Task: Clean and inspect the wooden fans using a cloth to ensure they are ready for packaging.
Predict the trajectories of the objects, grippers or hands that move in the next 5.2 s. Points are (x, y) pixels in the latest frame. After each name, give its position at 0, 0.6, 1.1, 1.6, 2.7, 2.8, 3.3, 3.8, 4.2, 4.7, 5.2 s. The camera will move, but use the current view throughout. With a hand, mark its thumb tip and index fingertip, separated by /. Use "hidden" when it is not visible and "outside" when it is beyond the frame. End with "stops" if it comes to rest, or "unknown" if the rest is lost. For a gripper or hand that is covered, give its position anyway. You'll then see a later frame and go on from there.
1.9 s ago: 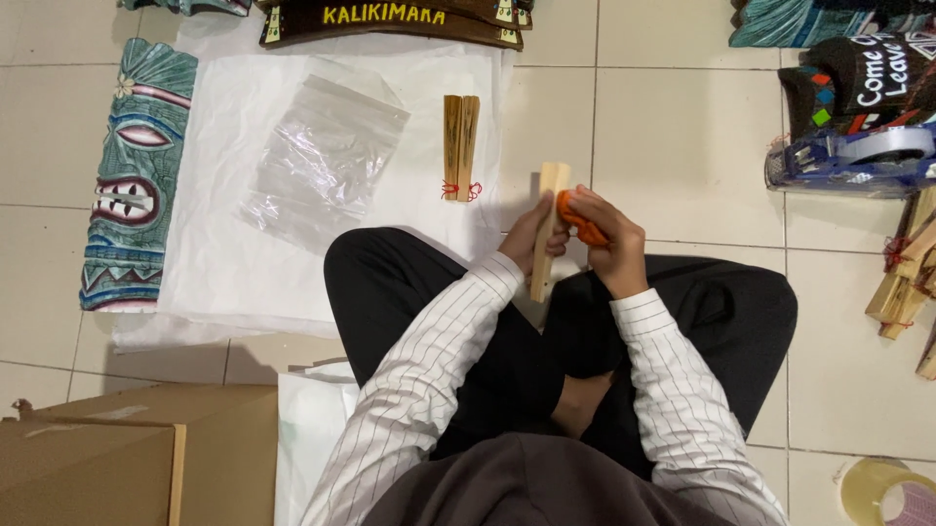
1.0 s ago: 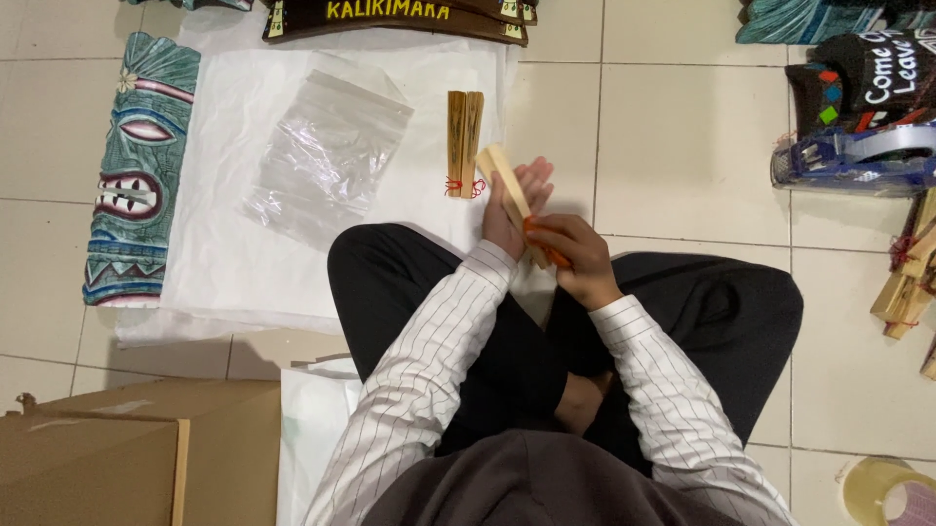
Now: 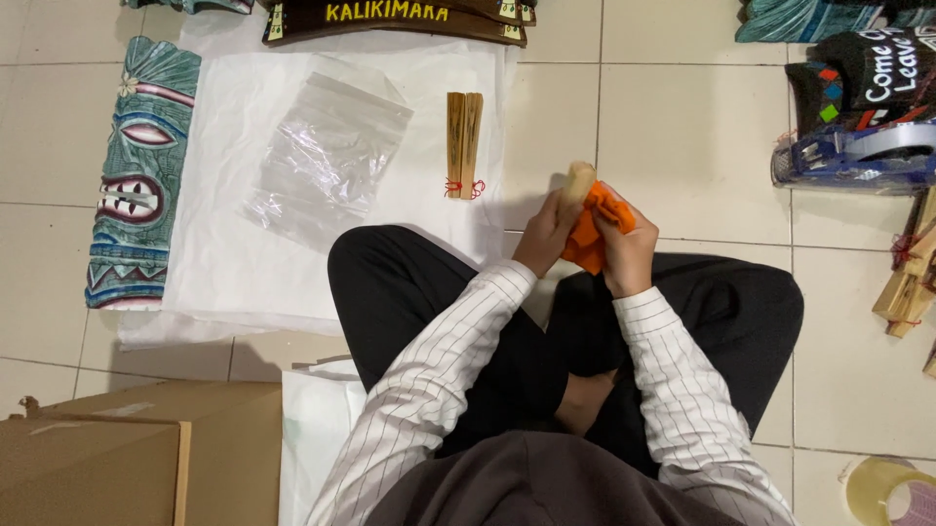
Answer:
light wooden folding fan: (567, 205) (572, 213) (566, 204) (565, 206) (563, 204) (567, 208) (570, 215) (566, 217) (560, 221) (570, 233) (523, 208)
orange cloth: (594, 228) (615, 219) (622, 213) (599, 228) (626, 209) (619, 214) (631, 199) (625, 207) (623, 206) (591, 213) (554, 231)
left hand: (580, 205)/(577, 190) (588, 223)/(580, 200) (578, 208)/(571, 194) (578, 210)/(572, 195) (577, 206)/(568, 197) (583, 214)/(574, 198) (587, 218)/(578, 208) (584, 221)/(577, 205) (554, 193)/(573, 194) (568, 200)/(571, 199) (511, 179)/(527, 184)
right hand: (591, 206)/(601, 186) (615, 196)/(627, 179) (628, 194)/(638, 182) (595, 207)/(604, 183) (638, 189)/(646, 175) (626, 192)/(633, 179) (625, 190)/(630, 172) (630, 209)/(616, 189) (631, 197)/(648, 173) (586, 200)/(578, 195) (563, 227)/(541, 216)

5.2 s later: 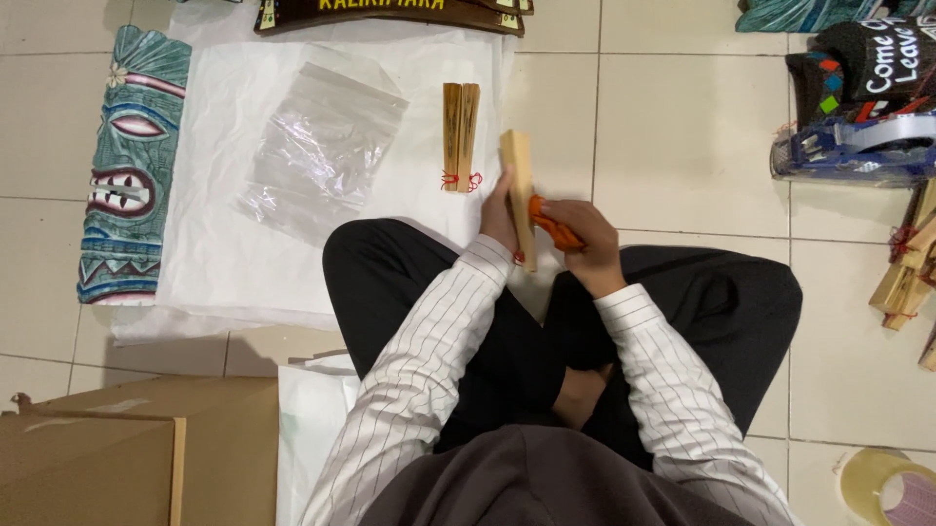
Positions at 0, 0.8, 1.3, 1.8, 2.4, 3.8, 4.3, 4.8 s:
light wooden folding fan: (521, 200) (549, 208) (547, 207) (501, 181) (542, 195) (514, 177) (436, 104) (419, 131)
orange cloth: (553, 224) (621, 192) (571, 204) (540, 232) (589, 199) (622, 206) (610, 209) (599, 216)
left hand: (509, 171)/(525, 177) (551, 184)/(529, 162) (551, 179)/(536, 161) (490, 159)/(474, 149) (537, 178)/(518, 148) (510, 160)/(489, 133) (445, 115)/(427, 81) (428, 126)/(403, 109)
right hand: (561, 220)/(539, 209) (624, 186)/(628, 167) (570, 201)/(556, 188) (545, 232)/(523, 223) (580, 193)/(579, 182) (631, 188)/(638, 175) (622, 195)/(627, 180) (606, 197)/(611, 187)

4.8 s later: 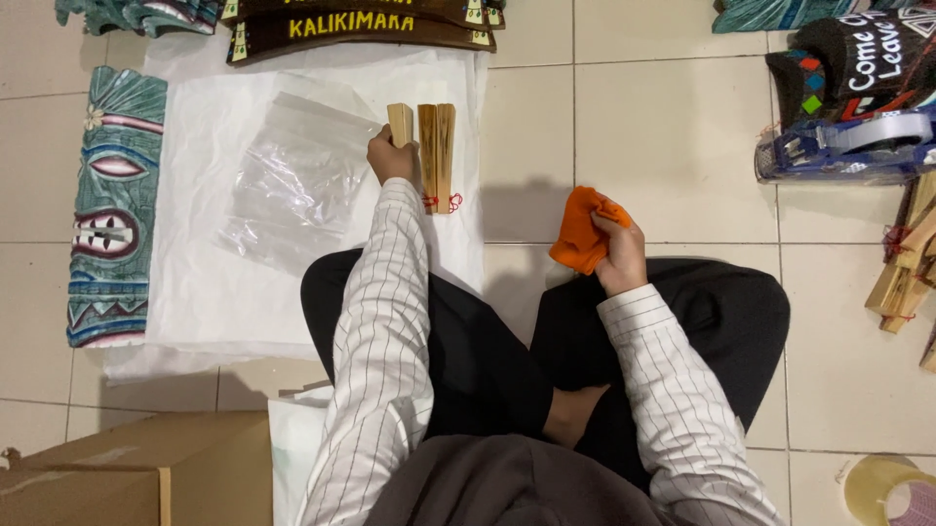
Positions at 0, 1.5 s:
left hand: (414, 144)/(389, 128) (432, 174)/(410, 161)

